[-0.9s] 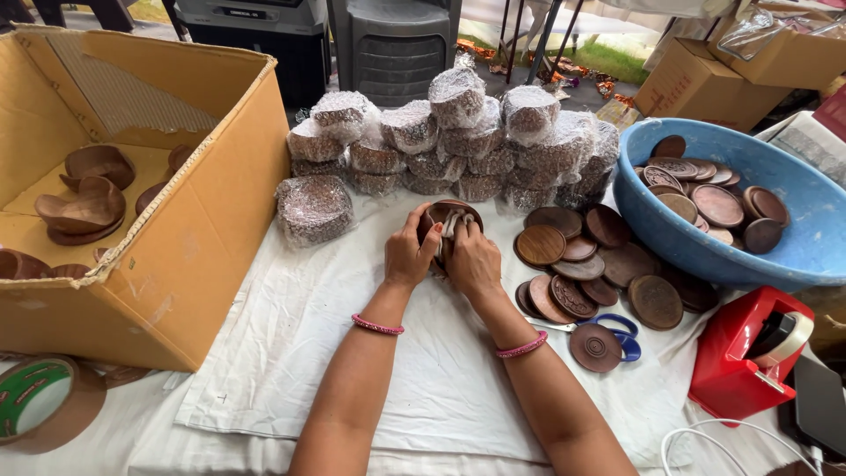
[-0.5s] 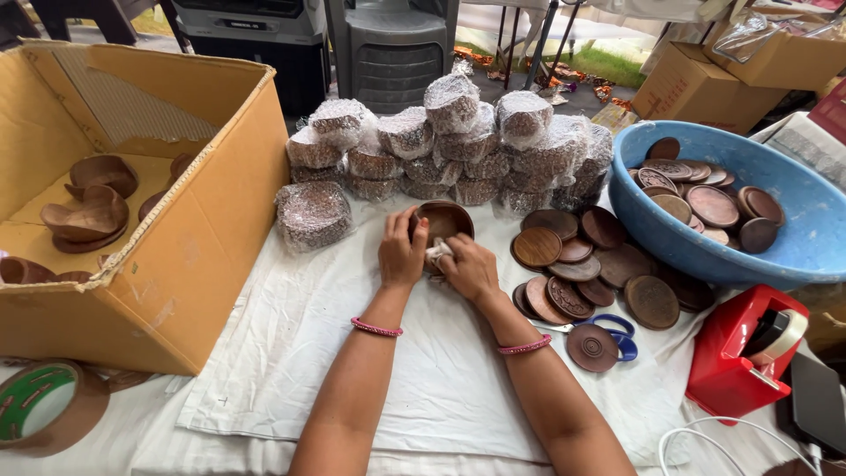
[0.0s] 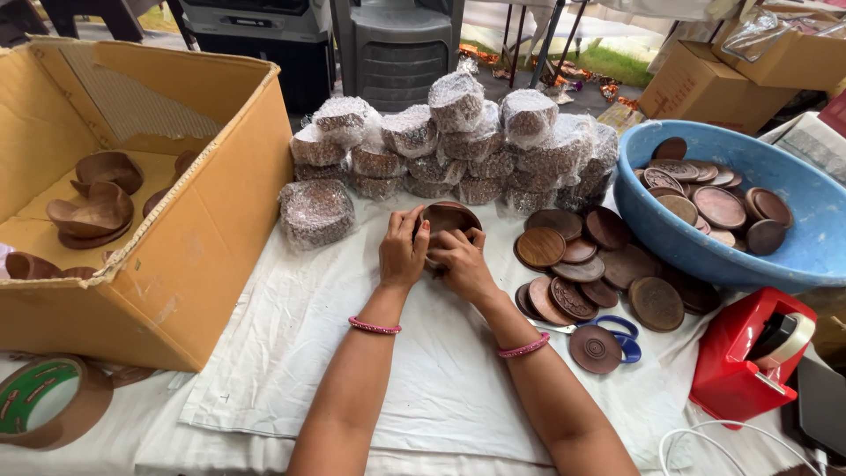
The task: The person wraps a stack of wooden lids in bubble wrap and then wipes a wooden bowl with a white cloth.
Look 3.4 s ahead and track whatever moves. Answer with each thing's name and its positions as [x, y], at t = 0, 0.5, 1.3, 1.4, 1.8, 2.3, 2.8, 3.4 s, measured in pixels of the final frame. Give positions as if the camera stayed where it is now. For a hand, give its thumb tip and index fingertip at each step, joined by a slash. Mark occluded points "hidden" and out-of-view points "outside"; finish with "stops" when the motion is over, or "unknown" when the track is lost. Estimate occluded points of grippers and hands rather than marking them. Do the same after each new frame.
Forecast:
wooden bowl: [448, 229] [451, 231] [449, 232] [445, 240] [415, 224] [440, 249] [420, 223] [444, 269]
white wiping cloth: [450, 242] [459, 232] [485, 234] [483, 230] [445, 213] [480, 226] [447, 240] [453, 230]
left hand: [423, 223]/[420, 206] [434, 229]/[424, 208] [444, 234]/[436, 236] [417, 221]/[422, 221] [366, 217]/[409, 208] [409, 217]/[454, 219] [410, 220]/[407, 215] [410, 232]/[446, 229]
right hand: [438, 266]/[426, 254] [460, 242]/[461, 234] [504, 227]/[504, 211] [494, 229]/[491, 215] [424, 249]/[438, 209] [450, 229]/[462, 208] [455, 234]/[460, 228] [447, 236]/[455, 223]

